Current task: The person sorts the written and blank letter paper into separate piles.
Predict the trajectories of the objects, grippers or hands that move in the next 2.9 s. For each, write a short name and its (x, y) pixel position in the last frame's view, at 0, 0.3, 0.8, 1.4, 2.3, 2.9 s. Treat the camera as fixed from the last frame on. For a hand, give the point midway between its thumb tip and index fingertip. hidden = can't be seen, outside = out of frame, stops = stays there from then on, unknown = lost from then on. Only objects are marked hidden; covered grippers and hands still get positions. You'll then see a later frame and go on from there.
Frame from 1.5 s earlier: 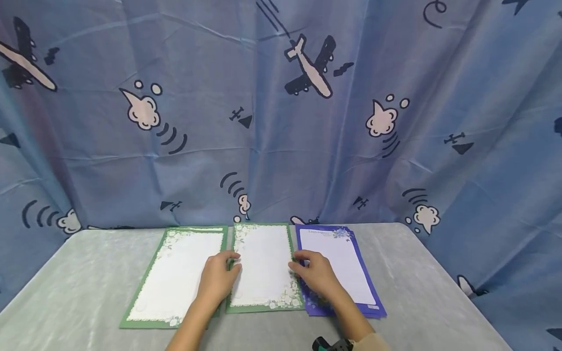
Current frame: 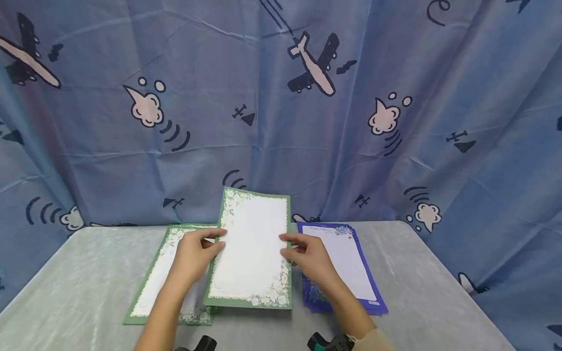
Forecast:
green floral-bordered letter paper: (253, 249) (235, 241) (210, 234) (190, 249) (189, 271) (188, 272)
left hand: (234, 237) (217, 230) (192, 224) (173, 236) (176, 259) (175, 263)
right hand: (290, 243) (272, 238) (248, 229) (231, 245) (227, 263) (223, 267)

